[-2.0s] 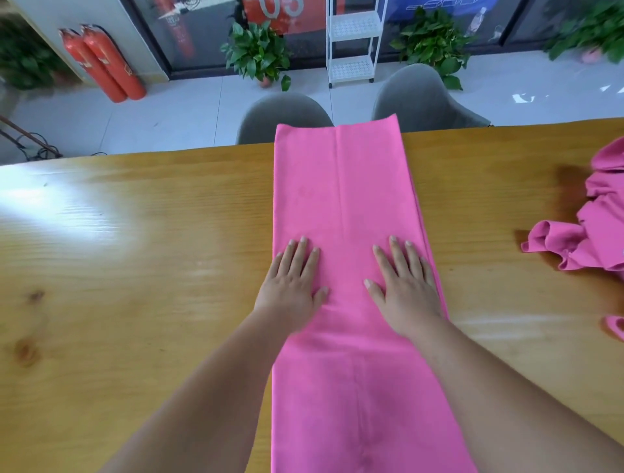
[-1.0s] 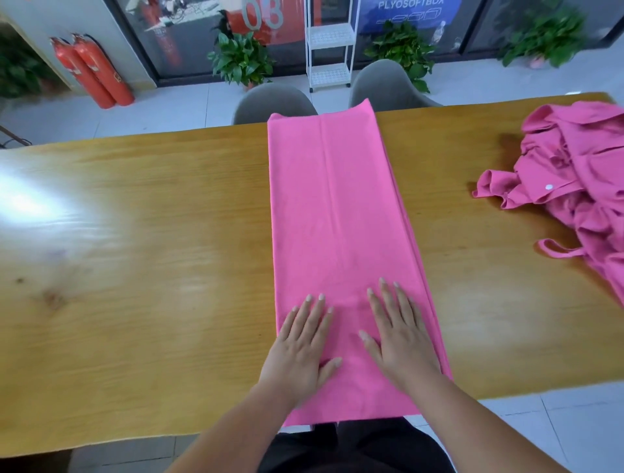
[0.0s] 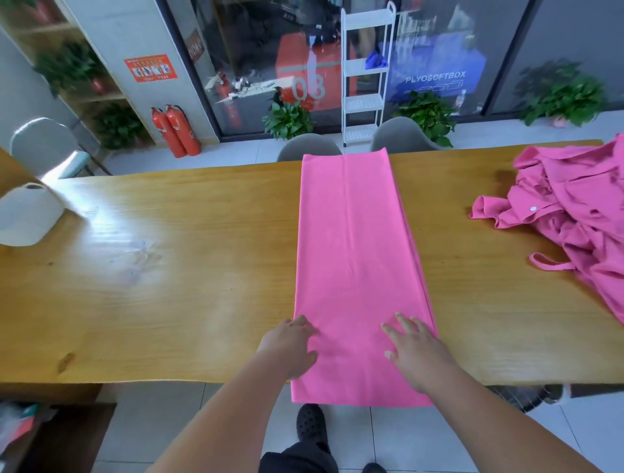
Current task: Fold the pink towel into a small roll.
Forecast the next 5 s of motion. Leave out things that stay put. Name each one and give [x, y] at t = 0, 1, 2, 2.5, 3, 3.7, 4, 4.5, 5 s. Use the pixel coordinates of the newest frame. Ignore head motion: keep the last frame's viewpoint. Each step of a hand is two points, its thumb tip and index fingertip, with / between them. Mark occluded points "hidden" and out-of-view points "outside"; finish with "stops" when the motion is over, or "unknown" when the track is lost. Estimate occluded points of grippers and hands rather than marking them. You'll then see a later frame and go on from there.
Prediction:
pink towel: [355, 256] [355, 256] [341, 254] [357, 234] [383, 253] [370, 249] [372, 257] [385, 270] [386, 274]
left hand: [316, 350]/[318, 329] [286, 252]/[291, 231] [293, 220]/[298, 216] [336, 197]/[335, 191] [376, 246]/[381, 224] [350, 328]/[355, 312] [350, 343]/[351, 336] [392, 400]/[387, 375] [370, 395]/[354, 397]
right hand: [387, 349]/[384, 320] [285, 306]/[300, 282] [277, 282]/[294, 274] [348, 255]/[354, 249] [408, 295]/[404, 290] [402, 340]/[406, 326] [404, 352]/[408, 340] [431, 373]/[437, 365] [441, 376]/[434, 369]

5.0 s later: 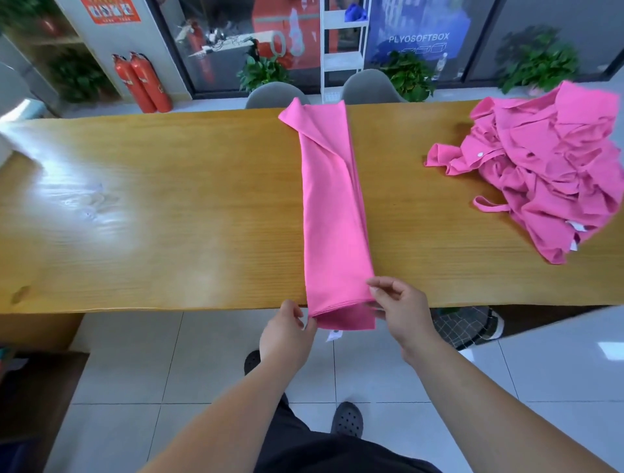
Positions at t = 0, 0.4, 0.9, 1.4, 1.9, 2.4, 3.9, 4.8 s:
pink towel: [333, 207] [336, 210] [336, 210] [338, 216] [342, 217] [341, 249] [339, 252] [337, 225]
left hand: [313, 314]/[299, 317] [311, 336]/[310, 334] [309, 318]/[302, 320] [315, 329]/[300, 324] [318, 324]/[312, 318] [312, 386]/[318, 380] [313, 251]/[316, 228] [315, 202]/[315, 180]
right hand: [374, 293]/[368, 287] [379, 325]/[378, 320] [372, 311]/[376, 316] [374, 335]/[372, 317] [379, 321]/[371, 304] [396, 375]/[372, 369] [342, 241]/[343, 227] [354, 191]/[355, 180]

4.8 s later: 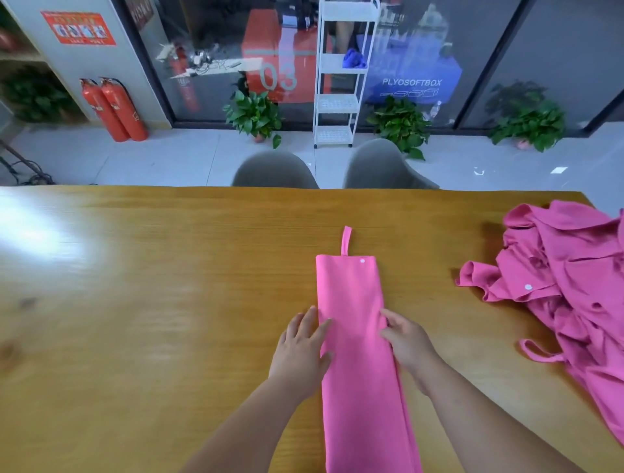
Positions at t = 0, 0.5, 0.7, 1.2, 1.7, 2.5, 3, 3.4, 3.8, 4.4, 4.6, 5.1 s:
pink towel: [359, 380] [356, 366] [355, 364] [359, 347] [369, 343] [358, 362] [358, 350] [359, 342] [361, 328] [358, 303] [356, 287] [353, 280]
left hand: [330, 348]/[330, 313] [325, 292]/[318, 271] [329, 268]/[312, 257] [336, 253]/[331, 254] [342, 231]/[332, 231] [310, 300]/[298, 272] stops
right hand: [382, 335]/[379, 312] [384, 285]/[382, 270] [369, 269]/[379, 262] [378, 258]/[381, 249] [397, 227]/[397, 219] [327, 294]/[340, 262] [323, 271]/[336, 244] [325, 294]/[340, 262] [326, 322]/[340, 288] [330, 319]/[344, 286] [326, 289]/[339, 259] [327, 283]/[339, 256]

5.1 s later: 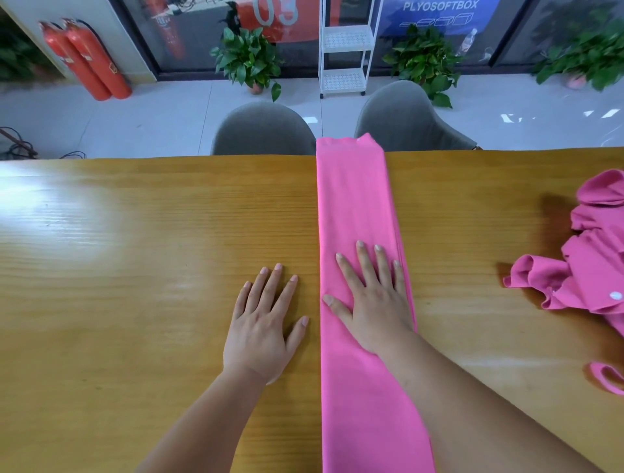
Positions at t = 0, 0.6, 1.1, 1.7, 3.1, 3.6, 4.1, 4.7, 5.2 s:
pink towel: [365, 278] [364, 294] [364, 309] [364, 309] [371, 322] [370, 324] [370, 321] [366, 311] [367, 313]
left hand: [303, 315]/[290, 277] [352, 371]/[343, 322] outside/[358, 413] outside outside outside outside outside outside
right hand: [330, 293]/[346, 253] [365, 375]/[375, 329] outside/[409, 420] outside outside outside outside outside outside

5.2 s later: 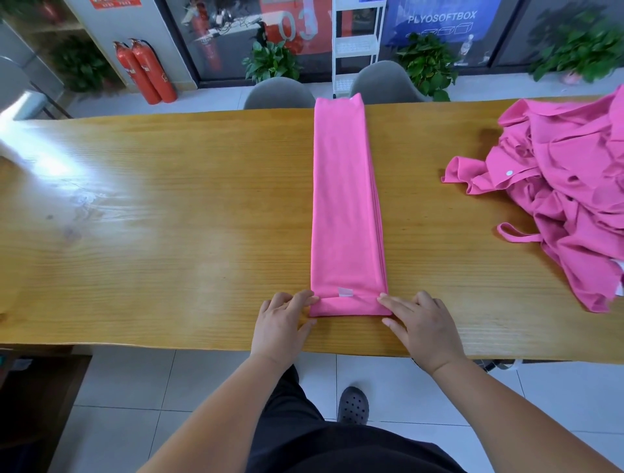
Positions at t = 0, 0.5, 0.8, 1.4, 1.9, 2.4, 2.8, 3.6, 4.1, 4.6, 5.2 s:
pink towel: [345, 207] [345, 210] [345, 210] [344, 207] [344, 211] [344, 207] [344, 215] [342, 209] [343, 216] [342, 211] [343, 226]
left hand: [313, 321]/[311, 295] [315, 299]/[306, 297] [313, 301]/[314, 294] [313, 302]/[306, 289] [315, 295]/[315, 287] [314, 304]/[313, 284] [313, 294]/[302, 288] [312, 289]/[313, 272] [310, 278]/[311, 269] [315, 287]/[315, 264] [310, 275]/[312, 270]
right hand: [386, 317]/[383, 297] [387, 301]/[389, 287] [387, 301]/[382, 291] [386, 299]/[386, 274] [384, 293]/[380, 287] [384, 300]/[379, 279] [382, 291]/[386, 280] [379, 288]/[375, 270] [378, 278]/[375, 272] [377, 284]/[369, 261] [376, 278]/[372, 275]

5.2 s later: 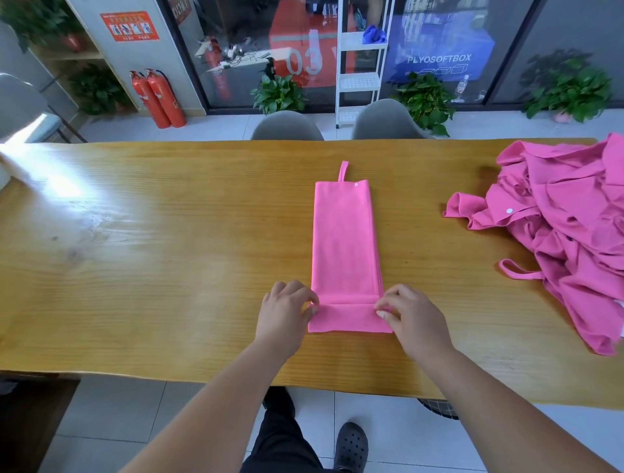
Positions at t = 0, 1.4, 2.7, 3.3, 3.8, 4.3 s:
pink towel: [346, 257] [344, 260] [343, 270] [344, 267] [351, 291] [352, 304]
left hand: [314, 307]/[315, 302] [315, 319]/[314, 298] [313, 301]/[316, 282] [316, 303]/[316, 275] [317, 303]/[318, 285] [320, 306]/[319, 296]
right hand: [379, 312]/[376, 309] [375, 315]/[375, 295] [369, 298]/[369, 276] [370, 304]/[365, 274] [377, 311]/[369, 292] [372, 316]/[370, 296]

